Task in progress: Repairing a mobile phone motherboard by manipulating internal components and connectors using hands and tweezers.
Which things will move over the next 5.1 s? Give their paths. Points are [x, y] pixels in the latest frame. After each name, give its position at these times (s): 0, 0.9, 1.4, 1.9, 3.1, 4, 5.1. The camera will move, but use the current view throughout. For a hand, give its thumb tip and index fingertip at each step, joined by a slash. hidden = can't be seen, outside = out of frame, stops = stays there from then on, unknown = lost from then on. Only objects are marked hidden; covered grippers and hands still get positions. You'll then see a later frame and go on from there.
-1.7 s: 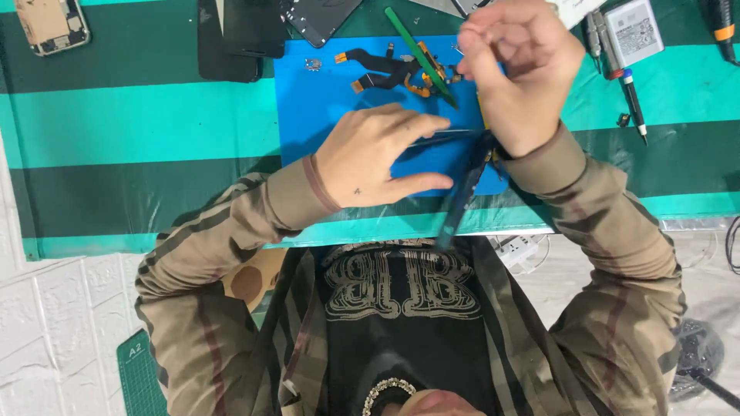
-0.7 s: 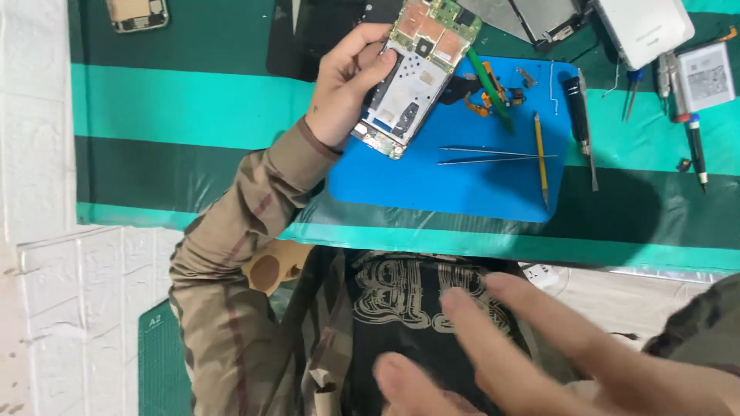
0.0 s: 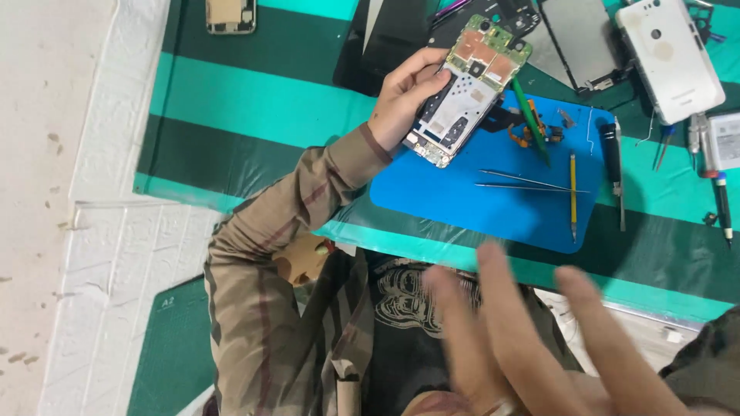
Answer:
opened phone frame with green motherboard: [467, 91] [462, 90] [469, 83] [467, 81] [466, 91] [472, 91] [542, 113]
left hand: [446, 75]/[457, 60] [444, 73]/[454, 55] [448, 71]/[460, 54] [445, 69]/[454, 51] [446, 74]/[458, 58] [452, 76]/[462, 55] [545, 165]/[542, 63]
right hand: outside/[431, 295] outside/[394, 407] outside/[419, 382] outside/[449, 377] outside/[432, 398] outside/[550, 279] [579, 136]/[594, 125]

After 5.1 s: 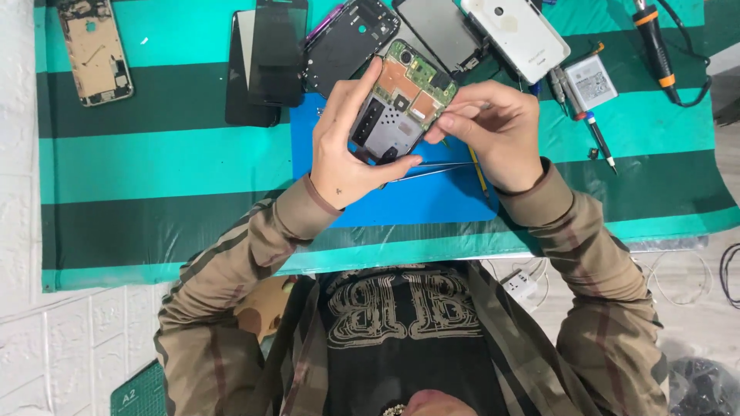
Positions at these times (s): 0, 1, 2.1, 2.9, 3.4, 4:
opened phone frame with green motherboard: [399, 110] [402, 126] [400, 140] [396, 145] [393, 132] [405, 142]
left hand: [422, 154]/[374, 68] [414, 169]/[366, 83] [400, 153]/[354, 92] [391, 146]/[379, 153] [400, 153]/[364, 100] [379, 148]/[375, 93]
right hand: [439, 121]/[446, 109] [442, 142]/[457, 109] [431, 138]/[446, 113] [404, 151]/[412, 158] [404, 152]/[399, 162] [405, 165]/[396, 134]

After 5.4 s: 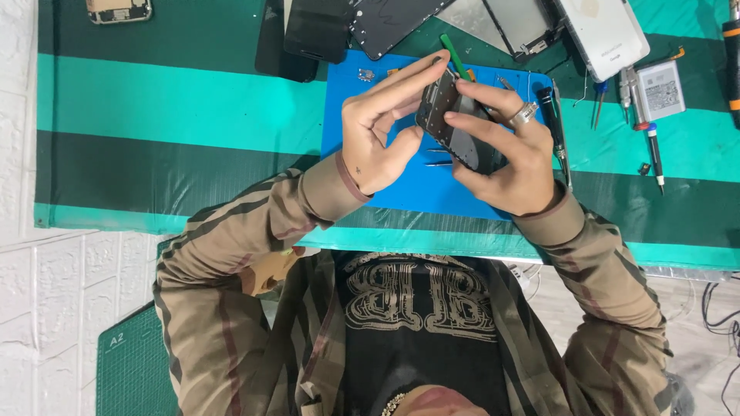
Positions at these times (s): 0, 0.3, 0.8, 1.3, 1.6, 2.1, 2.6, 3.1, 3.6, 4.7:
opened phone frame with green motherboard: [456, 125] [454, 124] [455, 120] [465, 120] [475, 115] [469, 118] [462, 122] [470, 149] [463, 155] [460, 155]
left hand: [430, 117]/[440, 70] [419, 112]/[440, 70] [412, 110]/[450, 68] [412, 127]/[431, 43] [459, 138]/[456, 55] [460, 134]/[450, 61] [461, 127]/[449, 66] [470, 132]/[456, 82] [462, 135]/[454, 94] [460, 134]/[448, 91]
right hand: [454, 150]/[447, 121] [442, 158]/[443, 122] [442, 162]/[444, 118] [448, 158]/[453, 123] [470, 136]/[468, 105] [463, 139]/[463, 105] [455, 143]/[458, 108] [475, 162]/[459, 128] [469, 158]/[459, 111] [472, 155]/[443, 118]

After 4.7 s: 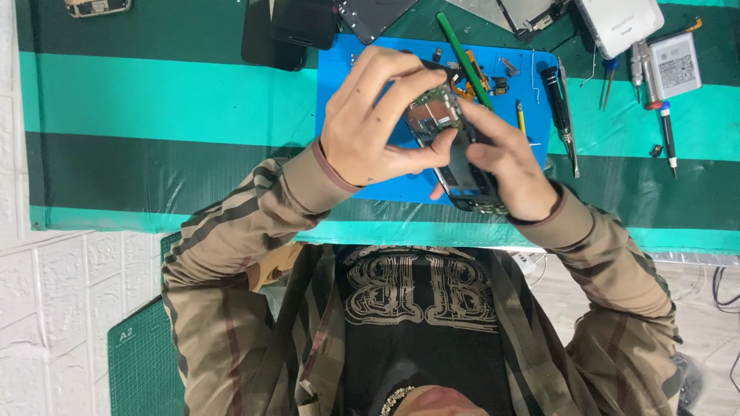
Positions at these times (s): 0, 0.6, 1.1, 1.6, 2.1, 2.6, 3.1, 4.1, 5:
opened phone frame with green motherboard: [457, 143] [487, 129] [487, 129] [493, 142] [489, 138] [485, 132] [476, 128] [485, 126] [465, 125]
left hand: [456, 122]/[441, 76] [460, 129]/[435, 73] [463, 137]/[435, 112] [464, 157]/[433, 138] [462, 162]/[437, 134] [459, 142]/[410, 87] [453, 125]/[421, 72] [435, 104]/[437, 85] [430, 94]/[421, 58]
right hand: [469, 144]/[439, 104] [531, 135]/[474, 77] [527, 141]/[461, 105] [531, 153]/[471, 118] [528, 146]/[467, 120] [526, 141]/[461, 114] [518, 135]/[460, 108] [522, 144]/[463, 96] [496, 155]/[463, 99]

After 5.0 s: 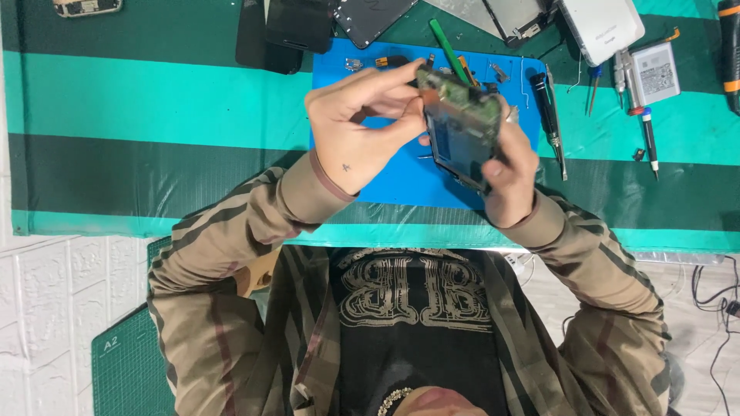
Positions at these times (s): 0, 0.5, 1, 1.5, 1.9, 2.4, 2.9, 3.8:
opened phone frame with green motherboard: [461, 129] [455, 133] [458, 139] [451, 157] [466, 144] [445, 145] [437, 156] [462, 118]
left hand: [426, 99]/[418, 64] [426, 119]/[451, 91] [427, 140]/[455, 119] [424, 139]/[446, 148] [448, 147]/[460, 120] [424, 140]/[434, 142] [420, 153]/[430, 155] [418, 128]/[417, 114]
right hand: [492, 159]/[458, 104] [436, 144]/[470, 85] [445, 139]/[468, 124] [447, 155]/[463, 148] [455, 149]/[485, 121] [451, 141]/[465, 135] [438, 148]/[466, 150] [442, 130]/[503, 69]

